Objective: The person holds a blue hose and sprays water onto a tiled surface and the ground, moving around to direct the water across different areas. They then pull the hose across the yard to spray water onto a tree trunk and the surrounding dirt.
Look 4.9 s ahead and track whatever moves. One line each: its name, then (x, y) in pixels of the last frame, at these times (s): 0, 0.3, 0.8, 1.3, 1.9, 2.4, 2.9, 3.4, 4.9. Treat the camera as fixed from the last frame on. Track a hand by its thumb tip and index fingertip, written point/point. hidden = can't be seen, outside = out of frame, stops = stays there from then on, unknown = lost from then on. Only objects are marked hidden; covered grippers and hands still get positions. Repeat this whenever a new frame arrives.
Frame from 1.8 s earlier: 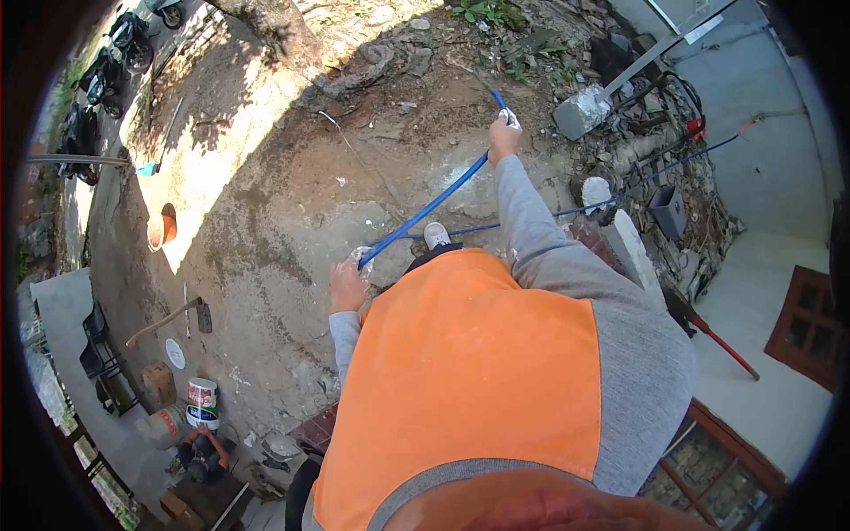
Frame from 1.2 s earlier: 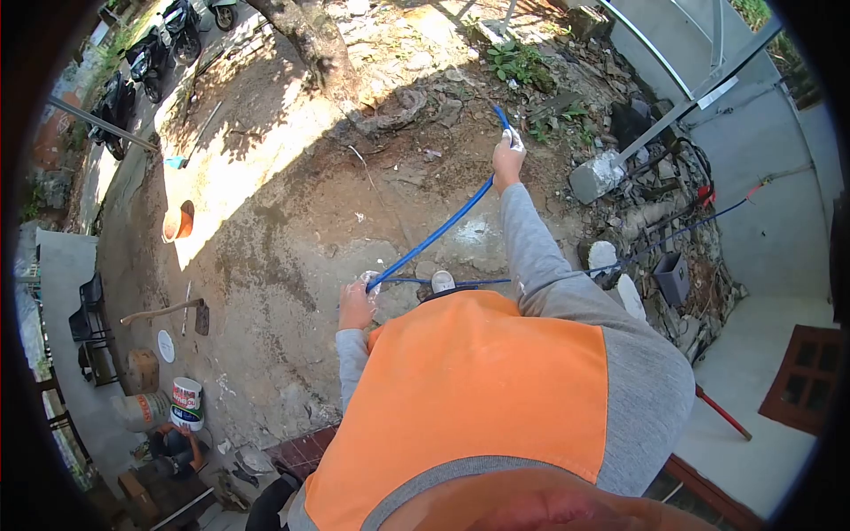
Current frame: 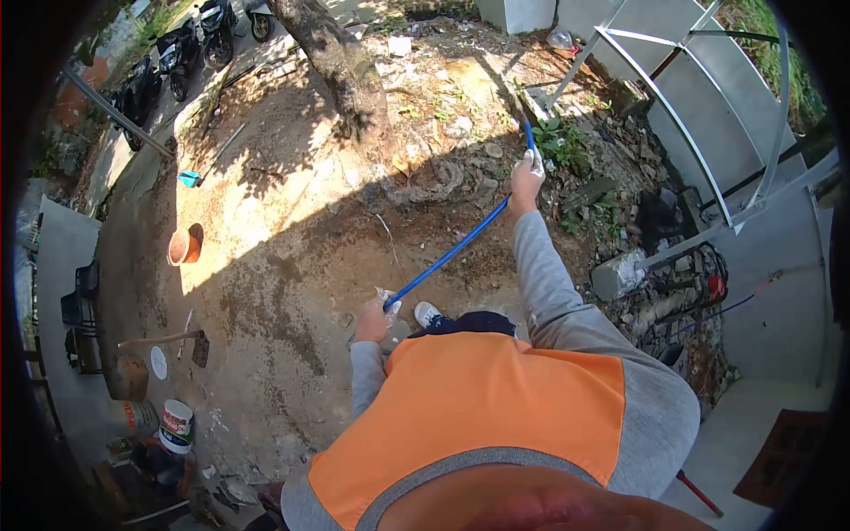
blue hose: (452, 252) (461, 208) (494, 134) (507, 115) (505, 102) (505, 99) (511, 121) (452, 155) (331, 234)
left hand: (396, 306)/(393, 299) (429, 195)/(434, 190) (486, 37)/(490, 39) (494, 40)/(498, 41) (496, 24)/(502, 27) (487, 25)/(490, 29) (491, 127)/(496, 136) (435, 197)/(425, 199) (330, 300)/(326, 297)
right hand: (527, 154)/(526, 147) (510, 127)/(511, 120) (514, 75)/(513, 68) (520, 67)/(517, 62) (520, 58)/(516, 55) (517, 56)/(512, 52) (514, 74)/(509, 73) (445, 88)/(441, 91) (314, 134)/(312, 134)

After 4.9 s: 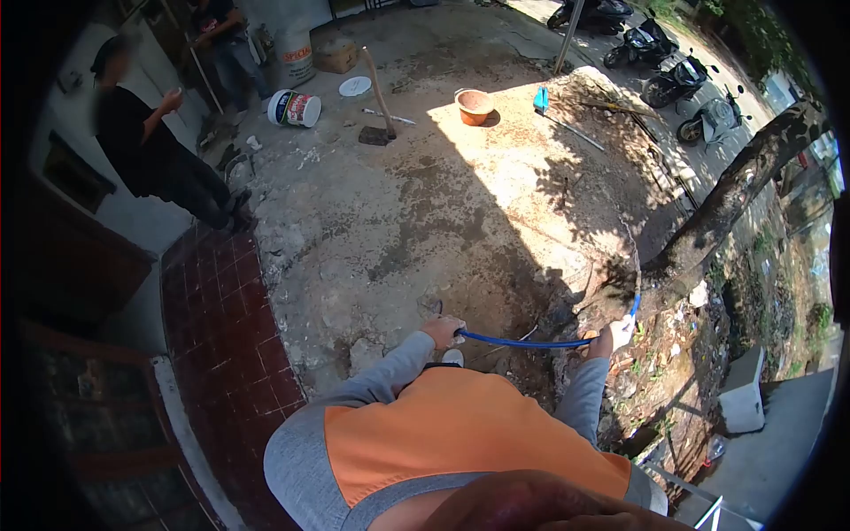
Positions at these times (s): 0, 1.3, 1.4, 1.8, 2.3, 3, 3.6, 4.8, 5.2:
blue hose: (529, 344) (580, 390) (582, 390) (576, 372) (502, 330) (436, 328) (517, 314) (532, 473) (537, 491)
left hand: (459, 339)/(461, 333) (518, 327)/(512, 319) (512, 365)/(506, 360) (440, 317)/(436, 316) (396, 381)/(395, 384) (410, 424)/(415, 425) (401, 372)/(403, 376) (456, 335)/(456, 331) (535, 333)/(535, 329)
right hand: (627, 314)/(627, 309) (612, 323)/(612, 320) (607, 318)/(606, 313) (596, 297)/(595, 289) (522, 259)/(521, 249) (435, 234)/(436, 225) (600, 261)/(603, 255) outside outside

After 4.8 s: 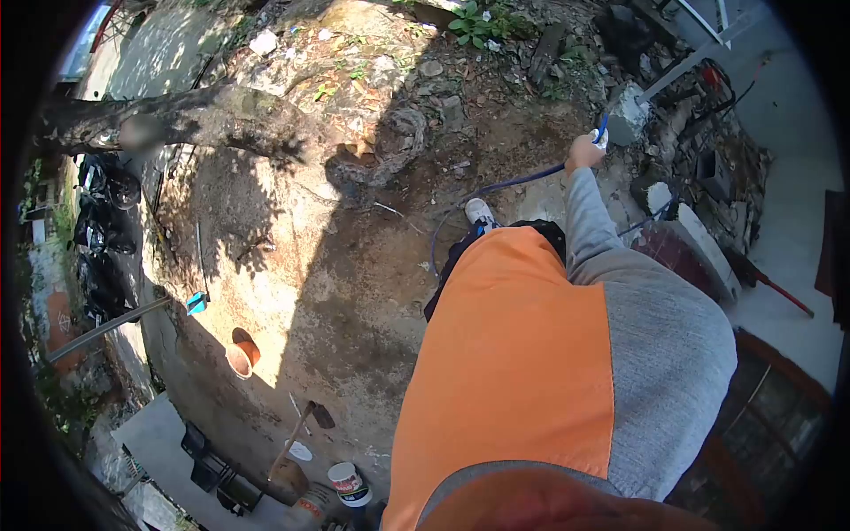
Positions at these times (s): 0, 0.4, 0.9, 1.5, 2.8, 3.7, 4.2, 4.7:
blue hose: (511, 182) (531, 168) (577, 253) (579, 323) (636, 397) (688, 376) (687, 383) (691, 390)
left hand: (414, 328)/(412, 325) (365, 271)/(362, 268) (367, 258)/(369, 260) (397, 272)/(398, 279) (581, 331)/(573, 327) (647, 308)/(642, 307) (672, 371)/(682, 358) (669, 368)/(667, 357)
right hand: (588, 128)/(594, 125) (582, 109)/(586, 103) (636, 243)/(636, 245) (633, 355)/(635, 355) (665, 422)/(665, 419) (713, 403)/(712, 402) (707, 404)/(708, 402) (710, 417)/(711, 415)

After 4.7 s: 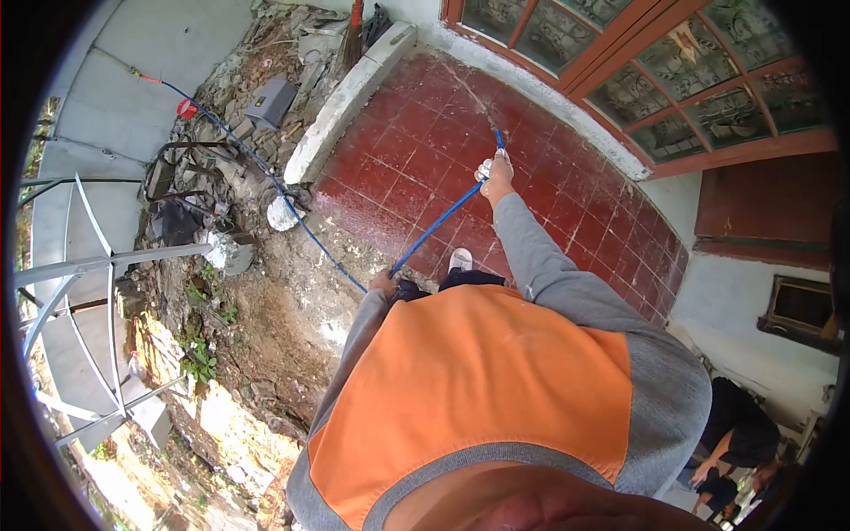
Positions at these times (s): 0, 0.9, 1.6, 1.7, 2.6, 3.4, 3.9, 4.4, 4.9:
blue hose: (437, 224) (481, 210) (526, 204) (532, 198) (531, 203) (532, 207) (521, 218) (501, 239) (526, 221)
left hand: (401, 274)/(392, 271) (442, 261)/(434, 260) (534, 116)/(538, 122) (535, 123)/(540, 128) (531, 120)/(536, 123) (528, 126)/(532, 128) (519, 163)/(527, 184) (486, 194)/(489, 210) (529, 149)/(537, 153)
right hand: (500, 150)/(496, 148) (540, 134)/(535, 133) (547, 159)/(544, 156) (550, 160)/(546, 157) (545, 164)/(540, 161) (546, 169)/(542, 167) (547, 166)/(543, 162) (541, 174)/(536, 173) (546, 178)/(540, 178)

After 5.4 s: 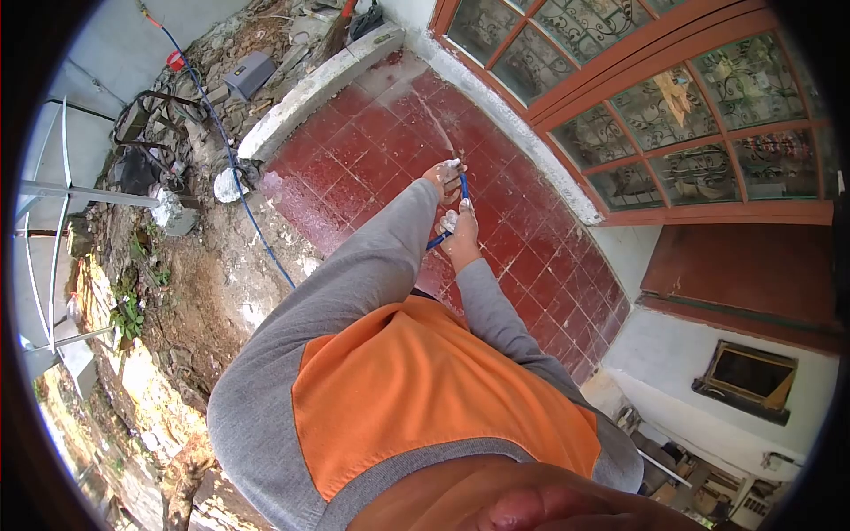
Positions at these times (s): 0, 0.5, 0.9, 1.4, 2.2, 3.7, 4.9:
blue hose: (437, 240) (424, 257) (388, 276) (357, 302) (361, 364) (420, 415) (358, 391)
left hand: (453, 160)/(461, 164) (428, 223)/(424, 251) (340, 284)/(331, 299) (301, 319)/(300, 331) (296, 367)/(296, 373) (347, 406)/(346, 406) (306, 378)/(305, 381)
right hand: (464, 202)/(459, 199) (475, 206)/(470, 203) (437, 215)/(432, 216) (404, 234)/(399, 237) (443, 317)/(439, 316) (498, 385)/(494, 385) (439, 365)/(434, 366)

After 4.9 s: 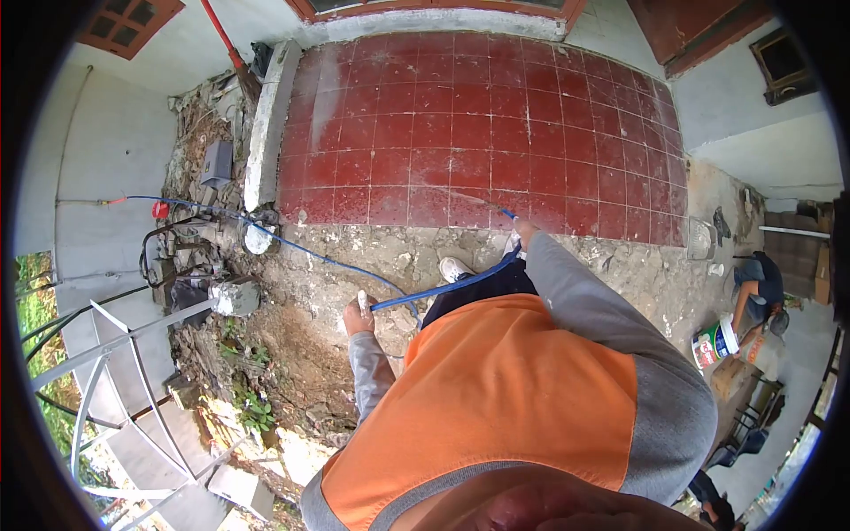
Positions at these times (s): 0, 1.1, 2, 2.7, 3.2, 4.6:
blue hose: (445, 288) (553, 275) (604, 277) (635, 250) (612, 257) (640, 239)
left hand: (364, 292)/(373, 302) (485, 266)/(483, 275) (571, 257)/(561, 267) (580, 248)/(571, 259) (568, 244)/(559, 257) (589, 252)/(581, 256)
right hand: (516, 217)/(514, 224) (625, 285)/(623, 286) (652, 301)/(649, 299) (695, 264)/(684, 265) (662, 254)/(657, 256) (695, 231)/(695, 229)

